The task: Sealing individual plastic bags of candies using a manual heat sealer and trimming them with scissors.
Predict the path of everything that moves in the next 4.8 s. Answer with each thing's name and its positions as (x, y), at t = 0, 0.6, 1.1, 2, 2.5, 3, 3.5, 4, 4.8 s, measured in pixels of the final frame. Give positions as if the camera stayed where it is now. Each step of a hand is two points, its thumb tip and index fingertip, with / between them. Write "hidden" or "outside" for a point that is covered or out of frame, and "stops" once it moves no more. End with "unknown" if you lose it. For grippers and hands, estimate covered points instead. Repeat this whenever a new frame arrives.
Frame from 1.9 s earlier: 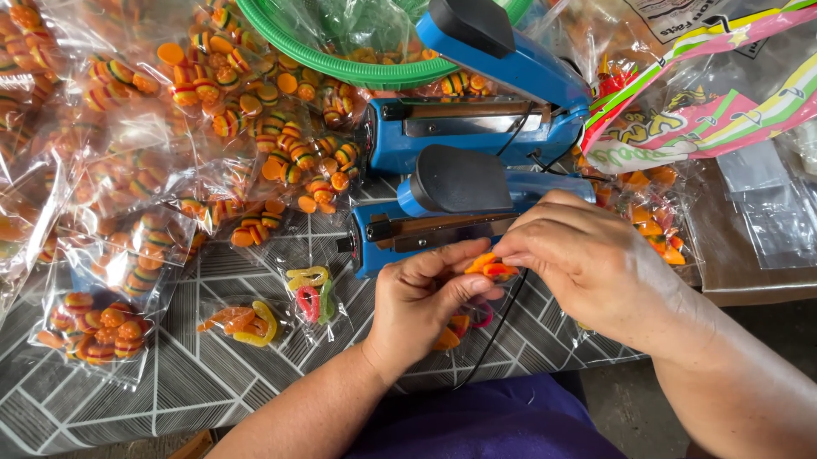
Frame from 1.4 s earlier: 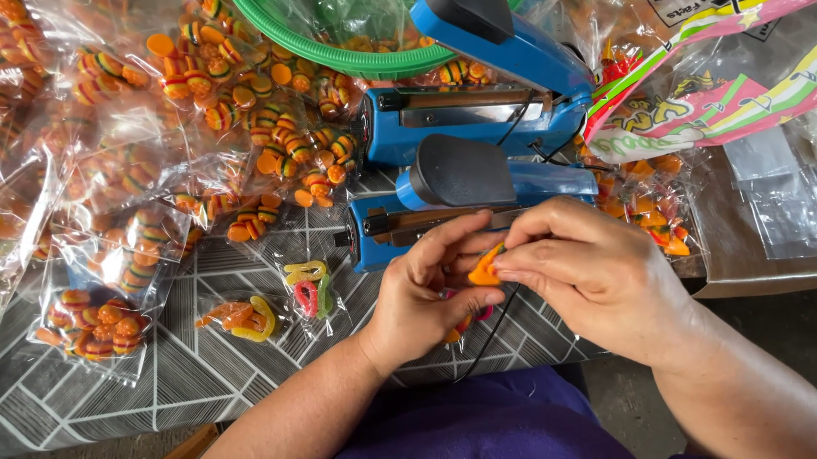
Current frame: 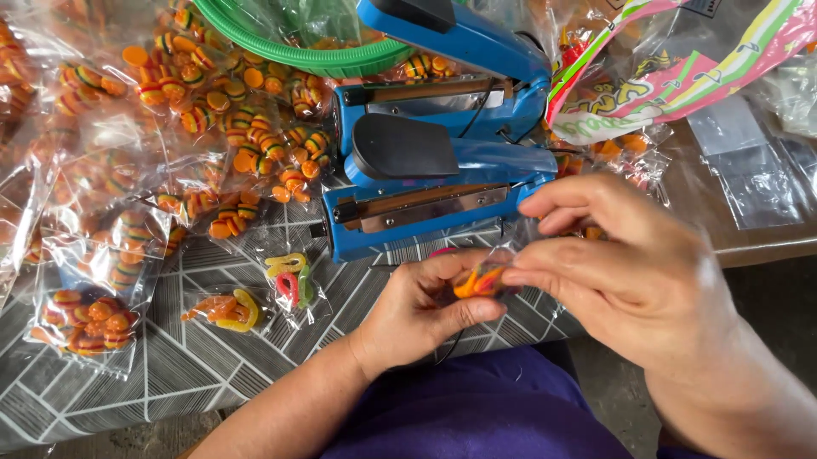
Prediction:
blue heat sealer with black handle pad: (434, 185) (434, 185) (434, 185) (434, 185) (434, 185) (431, 184) (427, 196) stops
clear sleeve of triangular orange gummies: (477, 283) (503, 303) (471, 295) (424, 263) stops
left hand: (496, 313)/(505, 260) (520, 316)/(520, 297) (492, 301)/(479, 284) (450, 257)/(444, 258) (455, 264)/(454, 266) (439, 246)/(448, 251) (441, 245)/(450, 252) (463, 248)/(458, 257) (465, 257)/(459, 257)
right hand: (520, 265)/(521, 250) (519, 293)/(526, 291) (496, 285)/(493, 244) (440, 236)/(438, 220) (384, 262)/(383, 184) (467, 123)/(449, 131) (397, 131)/(426, 182) (396, 136)/(425, 181) (404, 135)/(427, 181)

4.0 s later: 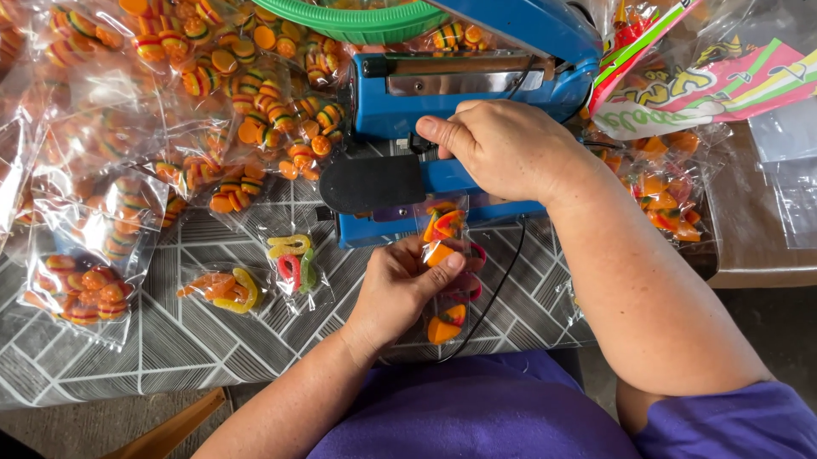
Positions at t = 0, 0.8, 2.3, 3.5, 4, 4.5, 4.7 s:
blue heat sealer with black handle pad: (449, 189) (448, 191) (461, 170) stops
pink-handled scissors: (462, 270) (462, 270) (462, 270) (462, 270) (473, 285) (592, 291) (555, 308)
left hand: (486, 250)/(478, 257) (487, 259)/(478, 256) (475, 276)/(471, 251) (471, 300)/(463, 273) (476, 312)/(457, 269) (470, 311)/(454, 272) (468, 310)/(452, 272)
right hand: (423, 117)/(449, 170) (431, 117)/(451, 169) (491, 238)/(465, 200) (489, 274)/(481, 266) (490, 294)/(479, 281) (582, 307)/(549, 264) (562, 334)/(522, 298)

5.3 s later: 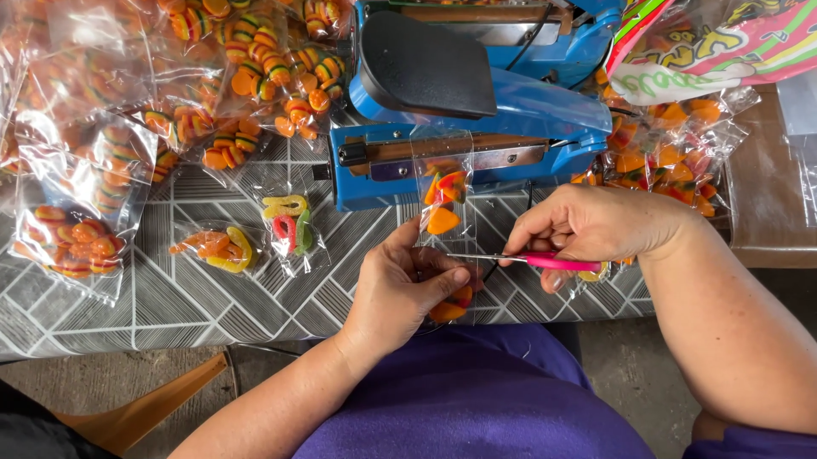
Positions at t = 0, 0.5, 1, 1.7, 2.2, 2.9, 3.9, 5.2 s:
pink-handled scissors: (530, 260) (511, 260) (497, 259) (547, 255) (506, 244) (457, 241) stops
clear sleeve of triangular orange gummies: (444, 226) (444, 226) (444, 224) (446, 220) (444, 213) (447, 203) (485, 289) hidden
large pink and green printed candy bag: (709, 33) (709, 33) (709, 33) (709, 33) (709, 33) (709, 33) (709, 33) outside
left hand: (467, 273)/(453, 238) (469, 275)/(460, 223) (469, 274)/(460, 228) (466, 278)/(458, 237) (451, 221)/(453, 247) (456, 202)/(464, 234) (478, 221)/(468, 169) unknown
right hand: (536, 281)/(505, 267) (524, 293)/(490, 263) (507, 293)/(474, 265) (553, 288)/(521, 253) (509, 246)/(500, 234) (495, 196)/(451, 155) (517, 281)/(450, 259) (676, 16)/(690, 4)

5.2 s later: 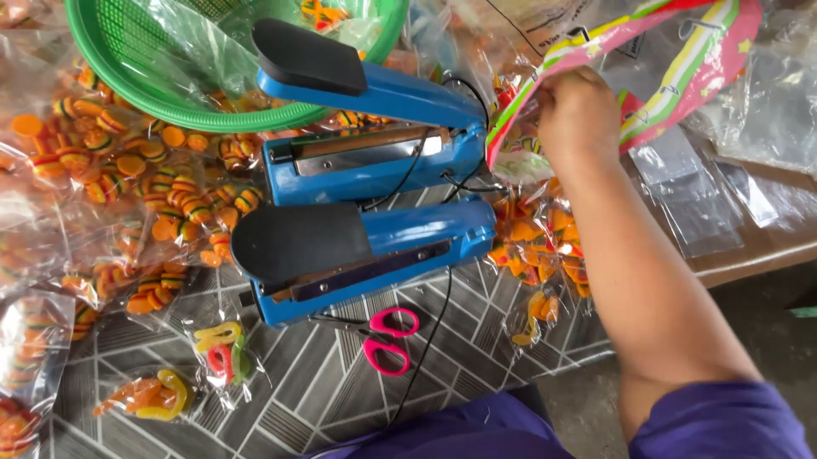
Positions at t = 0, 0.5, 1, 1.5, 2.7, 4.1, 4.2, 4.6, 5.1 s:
blue heat sealer with black handle pad: (368, 251) (368, 251) (368, 251) (368, 251) (368, 251) (385, 265) stops
small clear bag of orange gummy worms: hidden hidden (627, 122) outside (375, 323) (392, 293) stops
large pink and green printed candy bag: (600, 70) (621, 27) (618, 73) stops
right hand: (534, 116)/(541, 107) (514, 26)/(521, 21) (732, 75)/(722, 71) outside (372, 297)/(354, 260) (369, 187)/(425, 248) (371, 189)/(435, 251) (364, 191)/(425, 245) (374, 198)/(415, 235)

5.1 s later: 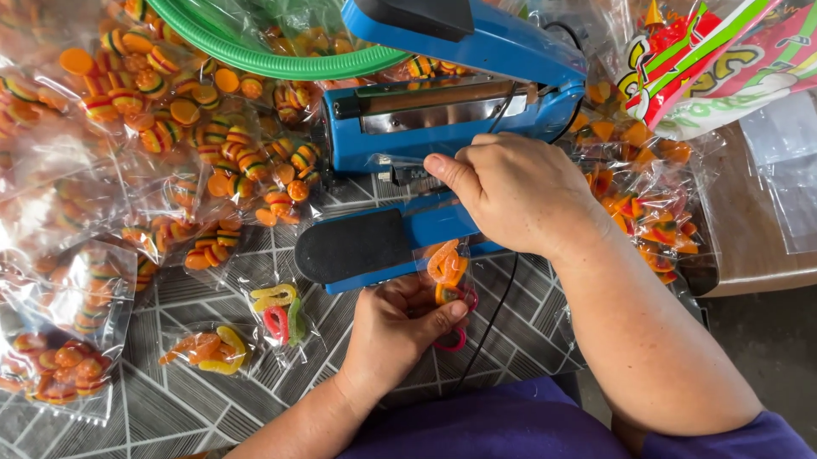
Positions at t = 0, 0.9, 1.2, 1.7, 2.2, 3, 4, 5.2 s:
blue heat sealer with black handle pad: (431, 233) (428, 237) (428, 238) (428, 237) (431, 234) (447, 214) stops
left hand: (464, 308)/(462, 277) (454, 292)/(463, 286) (453, 292)/(464, 287) (453, 292)/(464, 290) (455, 289)/(467, 294) (467, 292)/(465, 281) (473, 292)/(462, 250) (457, 299)/(458, 274)
right hand: (434, 160)/(472, 203) (436, 162)/(472, 204) (437, 162)/(473, 203) (441, 162)/(476, 181) (443, 158)/(476, 182) (575, 150)/(566, 151) (499, 282)/(481, 264) (449, 294)/(409, 225)

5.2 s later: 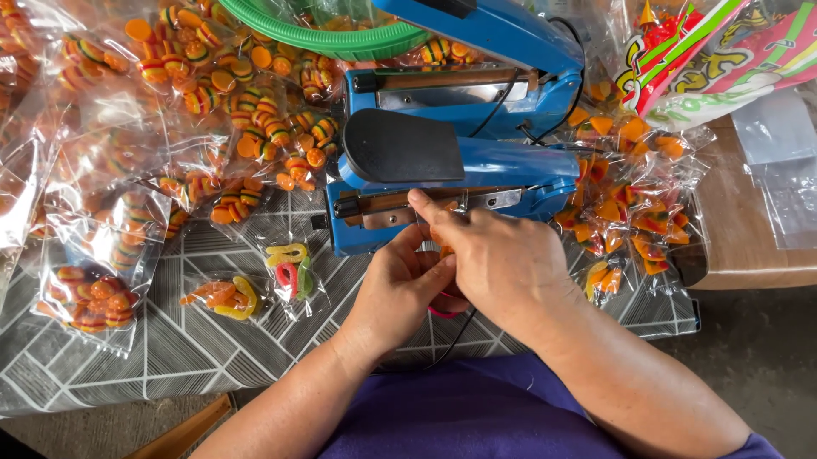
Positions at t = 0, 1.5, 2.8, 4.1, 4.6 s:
blue heat sealer with black handle pad: (449, 181) (449, 181) (441, 188) (436, 200) (435, 199)
small clear bag of orange gummy worms: (440, 235) (449, 241) (449, 251) (451, 242) (450, 241)
left hand: (455, 257)/(457, 238) (411, 172)/(409, 189) (442, 253)/(454, 262) (456, 260)/(466, 247) (454, 259)/(467, 249)
right hand: (449, 256)/(416, 191) (462, 237)/(445, 239) (453, 123)/(465, 151) (435, 136)/(461, 122) (434, 138)/(459, 127)

